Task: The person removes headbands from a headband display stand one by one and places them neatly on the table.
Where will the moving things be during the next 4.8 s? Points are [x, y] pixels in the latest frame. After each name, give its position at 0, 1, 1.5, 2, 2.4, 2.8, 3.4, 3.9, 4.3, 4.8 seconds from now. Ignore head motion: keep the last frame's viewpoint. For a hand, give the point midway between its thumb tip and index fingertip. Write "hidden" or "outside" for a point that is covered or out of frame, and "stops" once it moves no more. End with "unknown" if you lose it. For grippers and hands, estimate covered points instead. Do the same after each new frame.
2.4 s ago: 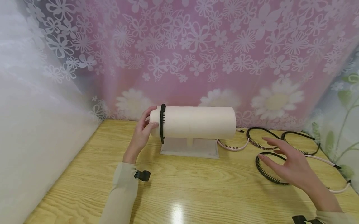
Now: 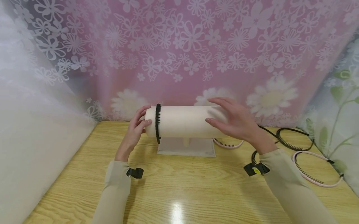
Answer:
right hand: [212, 112] [189, 108] [180, 107] [171, 108] [166, 110] [161, 111] [160, 114] [159, 114] [162, 116] [165, 119]

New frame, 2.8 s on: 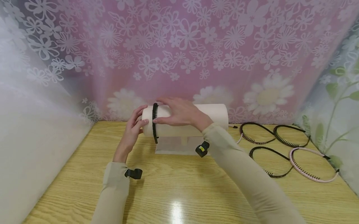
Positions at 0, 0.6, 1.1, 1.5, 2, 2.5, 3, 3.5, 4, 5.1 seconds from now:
black toothed headband: [154, 123] [154, 122] [153, 121] [156, 121] [160, 121] [165, 121] [170, 120] [176, 121] [182, 121] [192, 121]
right hand: [158, 110] [157, 113] [156, 113] [159, 115] [162, 118] [167, 118] [171, 117] [177, 116] [183, 116] [193, 116]

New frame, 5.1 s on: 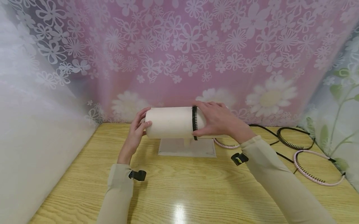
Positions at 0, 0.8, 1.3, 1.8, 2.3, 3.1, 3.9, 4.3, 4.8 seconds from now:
black toothed headband: [195, 123] [202, 123] [207, 123] [211, 123] [215, 122] [221, 122] [225, 121] [226, 121] [228, 121]
right hand: [195, 118] [204, 119] [208, 120] [212, 120] [216, 119] [222, 120] [225, 119] [226, 119] [228, 120]

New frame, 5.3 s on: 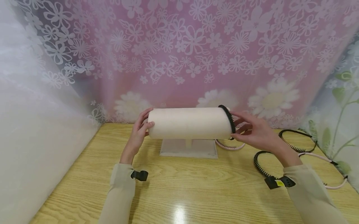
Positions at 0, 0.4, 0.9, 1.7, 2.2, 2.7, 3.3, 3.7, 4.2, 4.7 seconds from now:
black toothed headband: [231, 120] [231, 120] [233, 118] [247, 131] [248, 147] [241, 156] [233, 165] [232, 168] stops
right hand: [233, 124] [235, 126] [239, 126] [253, 139] [256, 155] [251, 166] [244, 176] [242, 181] [239, 184] [239, 184]

